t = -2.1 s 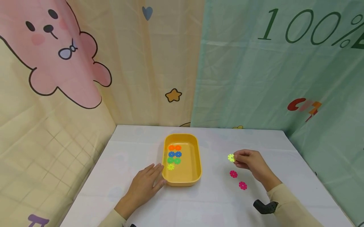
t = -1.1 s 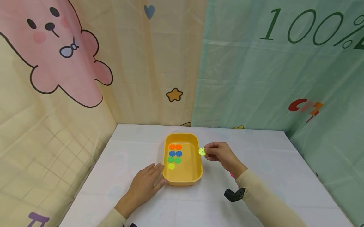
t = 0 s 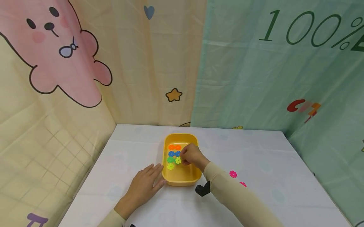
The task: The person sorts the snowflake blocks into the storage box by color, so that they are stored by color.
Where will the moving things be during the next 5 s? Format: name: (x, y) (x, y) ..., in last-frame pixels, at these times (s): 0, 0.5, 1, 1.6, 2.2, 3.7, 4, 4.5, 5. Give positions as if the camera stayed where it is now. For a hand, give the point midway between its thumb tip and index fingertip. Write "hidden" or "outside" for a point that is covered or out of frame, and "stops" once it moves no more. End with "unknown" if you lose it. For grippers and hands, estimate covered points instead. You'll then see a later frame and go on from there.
right hand: (179, 159) (179, 164) (179, 165) (180, 164) (185, 151) (241, 162) (241, 167) (235, 173) (235, 176)

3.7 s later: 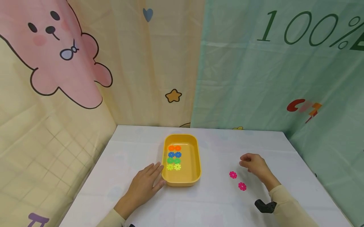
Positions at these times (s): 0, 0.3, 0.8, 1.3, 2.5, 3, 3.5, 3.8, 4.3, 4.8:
pink snowflake block: (233, 175) (233, 175) (233, 175) (233, 174) (230, 177) (224, 175) (217, 162) (212, 158) (202, 155) (189, 156)
right hand: (240, 162) (240, 167) (235, 173) (234, 176) (231, 179) (226, 174) (219, 160) (213, 156) (203, 153) (189, 155)

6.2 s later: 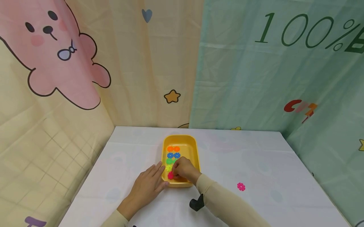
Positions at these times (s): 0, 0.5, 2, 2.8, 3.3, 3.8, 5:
right hand: (171, 174) (170, 173) (210, 156) (231, 168) (236, 181) (238, 188) (239, 191)

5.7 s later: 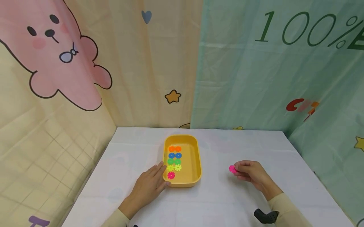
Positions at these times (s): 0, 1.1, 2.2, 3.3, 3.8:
pink snowflake block: (233, 169) (211, 150) (188, 155) (180, 173) (178, 175)
right hand: (233, 167) (212, 147) (188, 152) (178, 171) (178, 174)

